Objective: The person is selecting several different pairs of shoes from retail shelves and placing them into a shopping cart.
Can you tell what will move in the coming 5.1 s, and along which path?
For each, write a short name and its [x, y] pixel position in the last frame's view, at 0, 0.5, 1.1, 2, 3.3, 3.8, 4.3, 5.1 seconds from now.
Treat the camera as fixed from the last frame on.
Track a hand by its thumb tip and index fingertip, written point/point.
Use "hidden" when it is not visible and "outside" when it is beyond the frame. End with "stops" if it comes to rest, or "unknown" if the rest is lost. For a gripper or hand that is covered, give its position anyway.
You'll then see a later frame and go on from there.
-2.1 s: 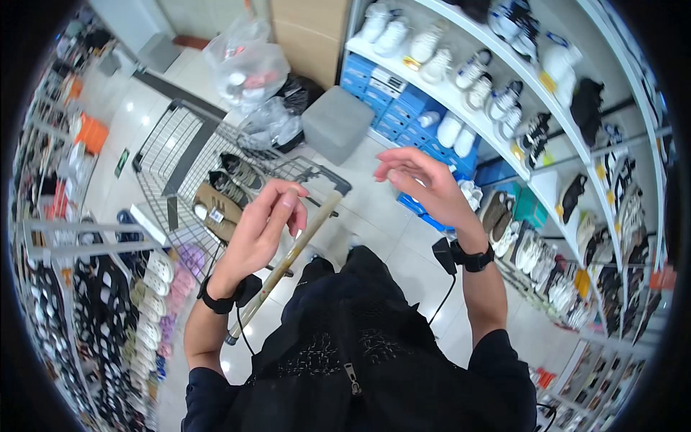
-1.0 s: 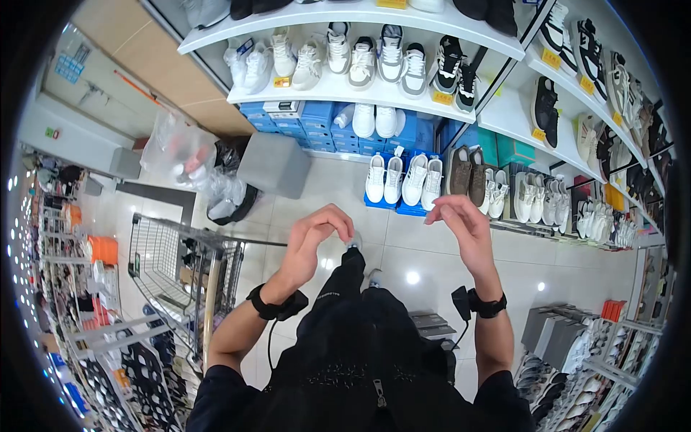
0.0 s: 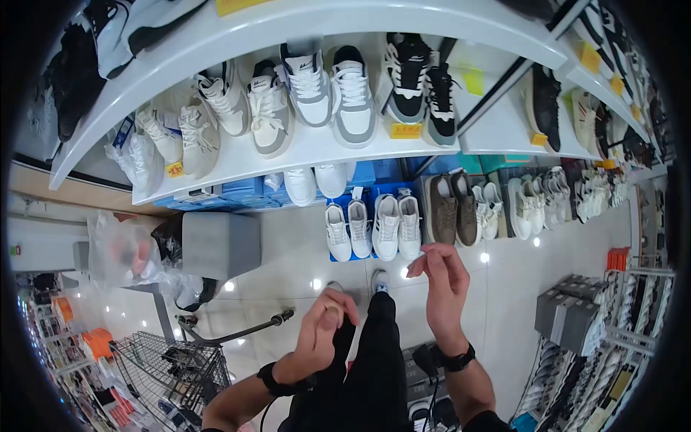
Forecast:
white, grey and navy sneaker with blue tag: [307, 82] [307, 82] [306, 77] [286, 125] [516, 408] [546, 413] [559, 406] [579, 404]
white, grey and navy sneaker: [352, 95] [352, 95] [351, 94] [360, 122] [568, 384] [596, 390] [601, 405] [613, 391]
left hand: [331, 311]/[339, 322] [328, 205]/[318, 181] [332, 88]/[280, 78] [308, 148]/[291, 131] outside/[498, 400] outside/[528, 401] [543, 429]/[541, 395] [569, 417]/[565, 390]
right hand: [432, 257]/[420, 252] [383, 186]/[387, 172] [338, 135]/[376, 110] [353, 171]/[385, 141] [564, 415]/[558, 367] [571, 429]/[600, 371] unknown

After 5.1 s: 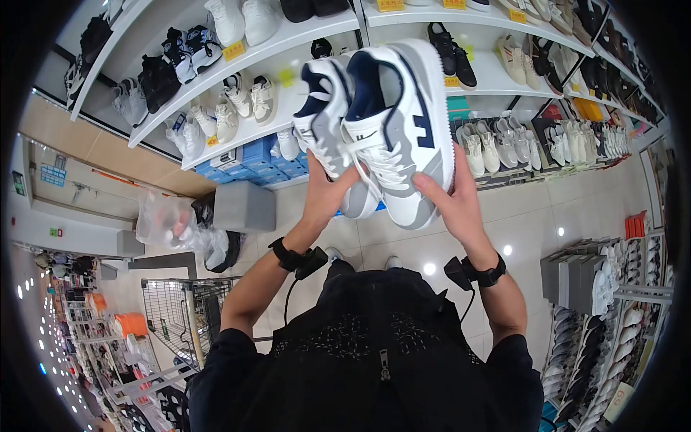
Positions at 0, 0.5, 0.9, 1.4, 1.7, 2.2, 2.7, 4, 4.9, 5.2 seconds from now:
white, grey and navy sneaker with blue tag: [329, 130] [357, 133] [380, 138] [369, 131] [374, 125] [388, 117] [392, 119] [220, 251] [164, 298] [177, 297]
white, grey and navy sneaker: [402, 135] [426, 133] [441, 142] [451, 149] [446, 153] [452, 156] [453, 157] [271, 198] [155, 275] [183, 268]
left hand: [361, 165]/[332, 135] [339, 152]/[336, 130] [361, 158]/[337, 116] [373, 153]/[325, 126] [380, 159]/[331, 134] [396, 166]/[344, 123] [398, 168]/[353, 137] [251, 292]/[211, 268] [161, 290]/[168, 294] [176, 293]/[180, 298]
right hand: [418, 180]/[432, 139] [442, 171]/[456, 137] [462, 171]/[457, 143] [466, 185]/[460, 154] [460, 194]/[451, 162] [448, 193]/[441, 167] [450, 191]/[443, 169] [297, 235]/[287, 214] [152, 280]/[160, 278] [175, 275]/[189, 257]

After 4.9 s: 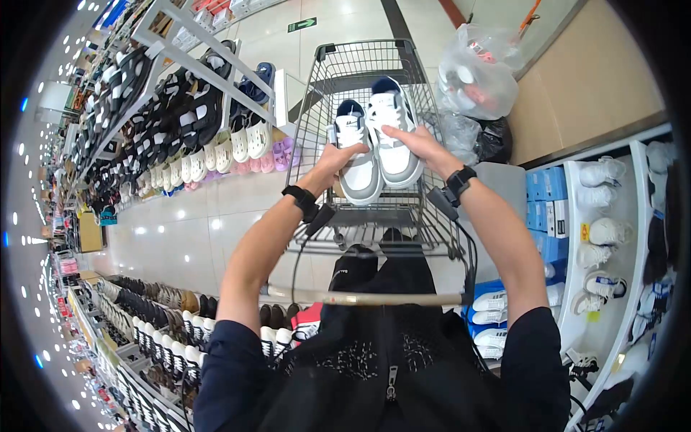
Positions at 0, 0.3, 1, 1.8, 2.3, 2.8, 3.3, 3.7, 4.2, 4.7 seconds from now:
white, grey and navy sneaker with blue tag: [354, 149] [347, 119] [371, 97] stops
white, grey and navy sneaker: [393, 132] [389, 121] [394, 99] [400, 107] stops
left hand: [370, 152]/[360, 150] [355, 120]/[346, 121] [381, 99]/[362, 96] [461, 180]/[464, 180] [510, 372]/[513, 369] [555, 416]/[555, 416] [606, 250]/[610, 235] [583, 193]/[585, 176] [593, 183]/[593, 154] [592, 183]/[589, 159]
right hand: [386, 130]/[387, 131] [380, 114]/[404, 125] [394, 103]/[405, 104] [506, 192]/[503, 177] [518, 402]/[525, 390] [527, 425]/[530, 416] [588, 308]/[587, 302] [585, 231]/[584, 227] [592, 186]/[601, 203] [592, 196]/[601, 207]

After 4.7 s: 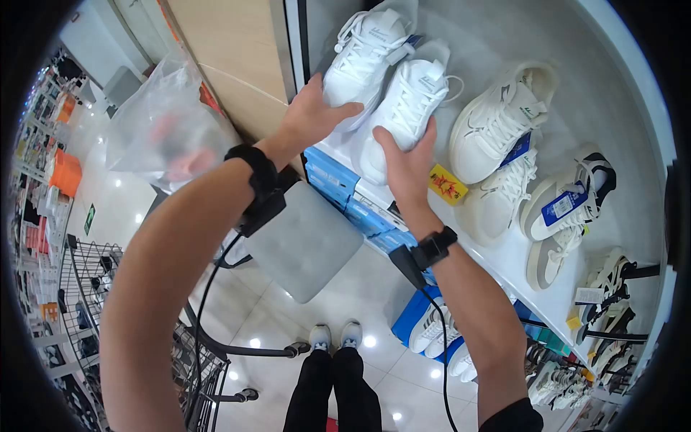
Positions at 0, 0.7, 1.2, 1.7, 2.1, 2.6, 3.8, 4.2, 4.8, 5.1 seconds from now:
all-white sneaker with blue tag: [364, 59] [379, 264] outside hidden hidden hidden hidden hidden hidden hidden
all-white sneaker: [408, 106] [468, 281] outside hidden hidden hidden hidden hidden hidden hidden
left hand: [361, 112]/[324, 81] [382, 340]/[388, 291] outside unknown
right hand: [381, 136]/[430, 119] [428, 362]/[477, 296] outside/[541, 430] unknown

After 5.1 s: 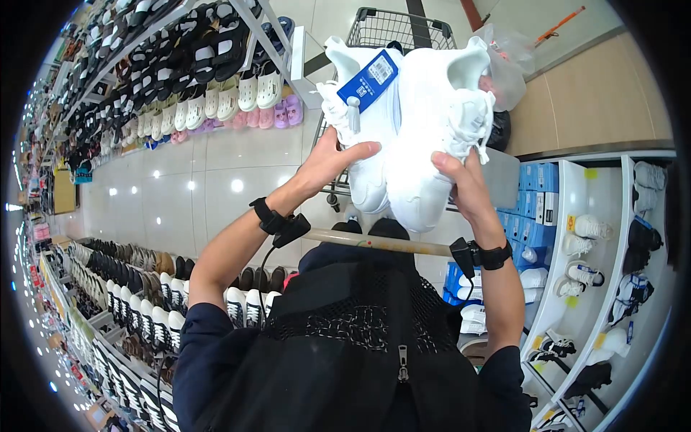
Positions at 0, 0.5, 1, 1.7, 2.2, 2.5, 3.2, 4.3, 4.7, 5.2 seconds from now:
all-white sneaker with blue tag: [364, 124] [371, 114] [381, 112] [381, 98] [397, 116] [395, 117] [369, 53] [367, 58] [378, 46] [345, 83]
all-white sneaker: [437, 130] [444, 113] [449, 108] [424, 112] [422, 121] [422, 125] [400, 60] [396, 60] [394, 60] [375, 88]
left hand: [375, 148]/[365, 122] [366, 138]/[365, 116] [379, 134]/[373, 111] [396, 104]/[383, 90] [405, 130]/[384, 111] [403, 131]/[387, 114] [378, 61]/[358, 52] [374, 68]/[358, 58] [391, 61]/[380, 52] [342, 133]/[339, 125]
right hand: [441, 158]/[436, 131] [453, 147]/[441, 128] [447, 123]/[443, 112] [418, 107]/[422, 107] [409, 126]/[434, 131] [410, 130]/[433, 134] [394, 56]/[404, 61] [384, 61]/[408, 62] [388, 77]/[401, 73] [423, 130]/[421, 126]

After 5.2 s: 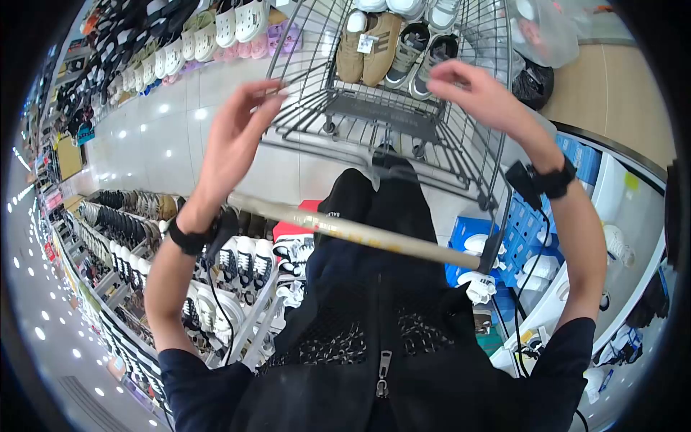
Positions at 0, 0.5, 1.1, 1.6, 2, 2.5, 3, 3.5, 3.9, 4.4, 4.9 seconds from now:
metal shopping cart: [394, 76] [395, 72] [414, 114] [423, 184] [426, 230] [421, 279] [412, 308] [403, 326] [398, 337] [390, 350] [384, 359]
left hand: [278, 103]/[281, 87] [299, 221]/[302, 210] [366, 300]/[364, 288] [384, 350]/[382, 339] [381, 373]/[380, 365] [375, 390]/[374, 384] [372, 400]/[372, 394] [366, 407]/[368, 403] [362, 410]/[364, 406] [355, 412]/[357, 409] [354, 416]/[356, 413]
right hand: [432, 88]/[432, 78] [425, 261]/[436, 244] [461, 315]/[473, 296] [455, 357]/[466, 341] [437, 379]/[447, 366] [418, 395]/[429, 385] [410, 404]/[418, 397] [401, 408]/[408, 404] [395, 412]/[400, 408] [388, 415]/[391, 413] [384, 418]/[387, 415]

